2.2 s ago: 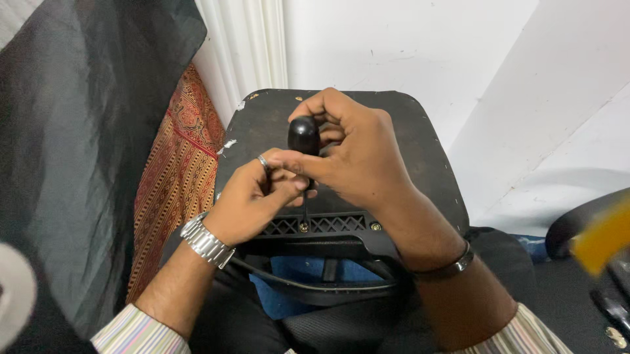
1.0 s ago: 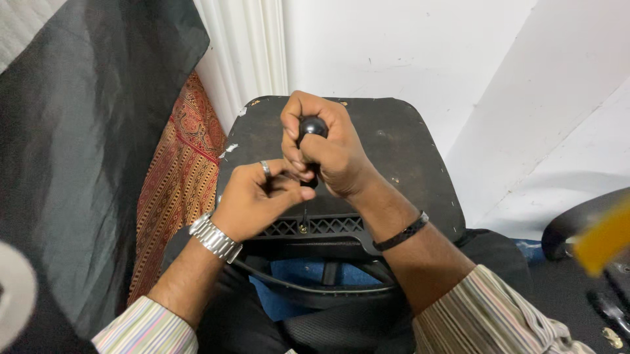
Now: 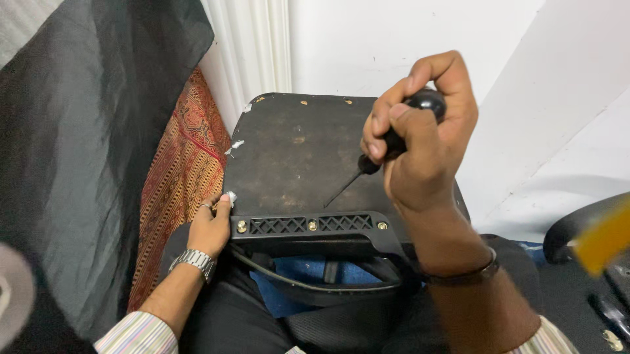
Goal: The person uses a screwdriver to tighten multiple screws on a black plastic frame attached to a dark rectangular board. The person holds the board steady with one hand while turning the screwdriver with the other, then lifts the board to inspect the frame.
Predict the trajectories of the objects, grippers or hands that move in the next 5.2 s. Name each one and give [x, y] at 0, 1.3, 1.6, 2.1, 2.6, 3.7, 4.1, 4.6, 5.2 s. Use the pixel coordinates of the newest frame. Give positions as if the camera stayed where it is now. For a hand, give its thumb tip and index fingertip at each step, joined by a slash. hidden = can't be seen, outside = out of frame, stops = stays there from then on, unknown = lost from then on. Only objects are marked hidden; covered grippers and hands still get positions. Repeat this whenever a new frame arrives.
black-handled screwdriver: [384, 149] [276, 158] [269, 158] [260, 154] [254, 141] [239, 133] [239, 139] [250, 145] [244, 143]
left hand: [228, 196]/[221, 195] [259, 225]/[260, 213] [258, 224]/[259, 212] [257, 223]/[255, 212] [262, 219]/[256, 211] [265, 212]/[267, 205] [249, 177]/[242, 175] [268, 214]/[271, 207] [264, 220]/[255, 220]
right hand: [405, 108]/[415, 95] [287, 100]/[285, 99] [274, 98]/[276, 98] [259, 93]/[258, 95] [251, 91]/[235, 75] [222, 126]/[221, 66] [200, 142]/[233, 90] [196, 135]/[238, 95] [202, 126]/[204, 75]

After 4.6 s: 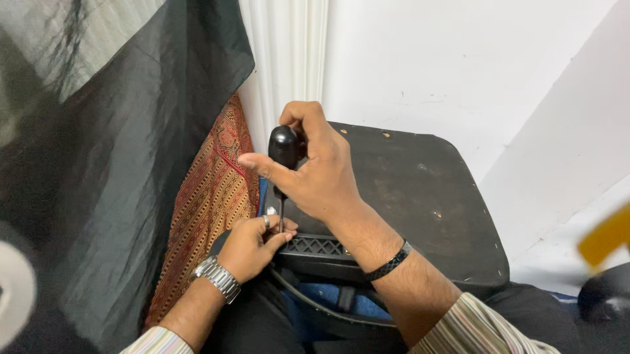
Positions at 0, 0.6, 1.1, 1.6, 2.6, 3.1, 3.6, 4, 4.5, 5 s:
black-handled screwdriver: [283, 167] [277, 165] [275, 163] [271, 160] [262, 159] [260, 163] [267, 163] [266, 172] [263, 169] [258, 165]
left hand: [292, 234]/[295, 226] [286, 239]/[278, 239] [280, 242]/[286, 237] [279, 241]/[287, 227] [263, 189]/[266, 172] [278, 214]/[271, 191] [280, 231]/[279, 218] [281, 230]/[278, 224] [284, 238]/[275, 227] [284, 236]/[279, 228]
right hand: [243, 157]/[283, 123] [248, 148]/[253, 103] [255, 153]/[257, 101] [255, 157]/[253, 99] [241, 163]/[242, 110] [237, 169]/[247, 110] [238, 166]/[255, 112] [238, 157]/[246, 132] [250, 149]/[239, 115] [240, 157]/[234, 106]

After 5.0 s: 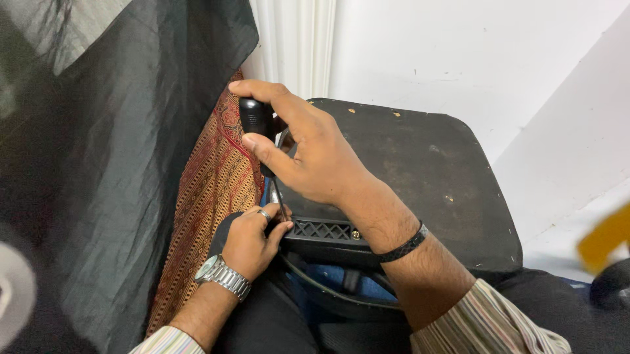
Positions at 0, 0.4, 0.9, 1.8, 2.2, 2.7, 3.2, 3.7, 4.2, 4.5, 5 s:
black-handled screwdriver: [264, 150] [278, 146] [277, 147] [283, 144] [290, 149] [279, 145] [276, 147] [282, 142] [281, 148] [279, 149] [274, 151]
left hand: [290, 224]/[285, 216] [300, 218]/[287, 201] [281, 162]/[276, 138] [299, 214]/[298, 208] [300, 223]/[292, 216] [291, 222]/[283, 215] [292, 224]/[284, 217] [291, 223]/[286, 213] [290, 224]/[287, 213] [293, 190]/[272, 163] [297, 209]/[286, 201]
right hand: [247, 142]/[240, 86] [243, 138]/[267, 88] [256, 136]/[252, 85] [257, 141]/[263, 89] [263, 136]/[272, 85] [261, 122]/[261, 82] [269, 121]/[256, 88] [269, 128]/[272, 64] [247, 137]/[258, 82] [251, 138]/[260, 86] [242, 136]/[256, 93]

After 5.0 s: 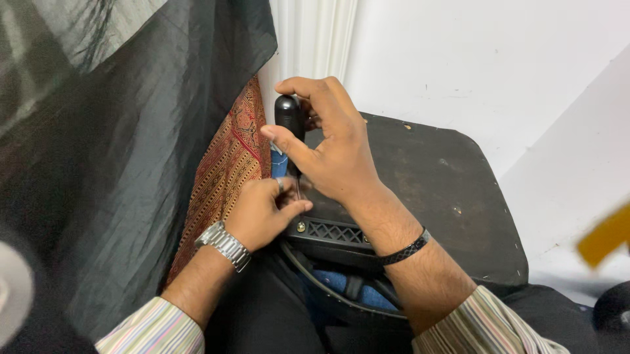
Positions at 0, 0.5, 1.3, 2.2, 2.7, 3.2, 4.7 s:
black-handled screwdriver: [291, 148] [295, 143] [301, 145] [299, 140] [308, 156] [304, 149] [294, 142]
left hand: [307, 207]/[297, 199] [306, 222]/[304, 214] [301, 174]/[298, 167] [298, 212]/[286, 216] [303, 192]/[300, 176] [298, 226]/[296, 221] [299, 224]/[295, 211]
right hand: [265, 130]/[281, 89] [289, 122]/[281, 79] [276, 129]/[294, 89] [291, 129]/[296, 82] [285, 128]/[296, 111] [284, 121]/[290, 90] [283, 125]/[281, 78]

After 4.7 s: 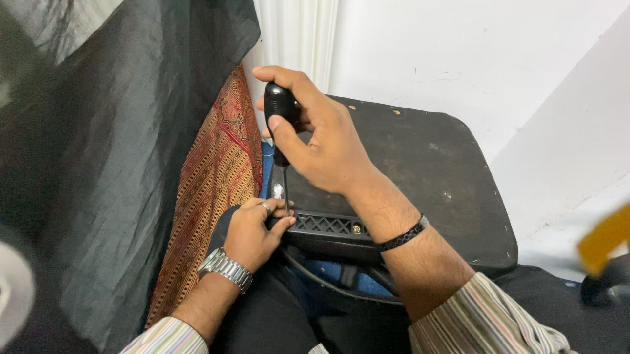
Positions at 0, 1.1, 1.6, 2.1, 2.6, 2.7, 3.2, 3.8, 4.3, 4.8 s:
left hand: [292, 220]/[288, 207] [293, 220]/[286, 217] [295, 222]/[287, 217] [300, 196]/[287, 182] [280, 167]/[282, 149] [284, 173]/[285, 146] [287, 199]/[287, 191] [295, 221]/[292, 212] [295, 218]/[291, 214] [295, 187]/[281, 192]
right hand: [268, 122]/[263, 72] [262, 127]/[271, 80] [257, 131]/[261, 86] [248, 134]/[272, 87] [268, 122]/[265, 81] [268, 125]/[267, 85] [256, 139]/[271, 89] [257, 131]/[259, 95] [253, 131]/[256, 88] [260, 127]/[269, 94]

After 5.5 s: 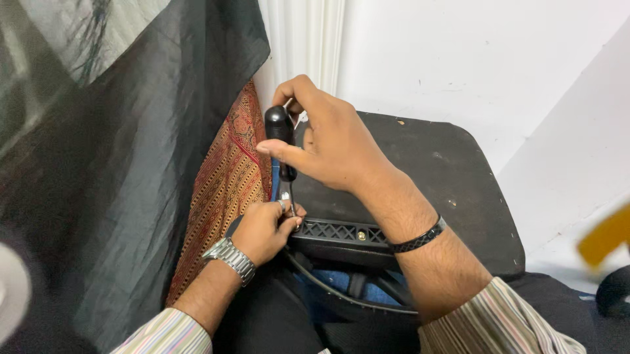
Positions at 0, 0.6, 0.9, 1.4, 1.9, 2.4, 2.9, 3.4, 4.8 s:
black-handled screwdriver: [285, 157] [292, 157] [291, 161] [288, 150] [289, 150] [293, 159] [292, 166] [303, 155] [297, 149]
left hand: [298, 218]/[300, 214] [305, 182]/[291, 169] [306, 186]/[297, 167] [295, 202]/[300, 201] [294, 210]/[294, 214] [296, 215]/[293, 216] [299, 219]/[296, 216] [300, 219]/[296, 213] [297, 165]/[284, 132]
right hand: [266, 146]/[278, 101] [277, 139]/[274, 119] [270, 151]/[269, 121] [269, 144]/[274, 100] [275, 145]/[283, 98] [273, 145]/[270, 111] [273, 153]/[286, 137] [287, 138]/[306, 111] [280, 130]/[283, 101]

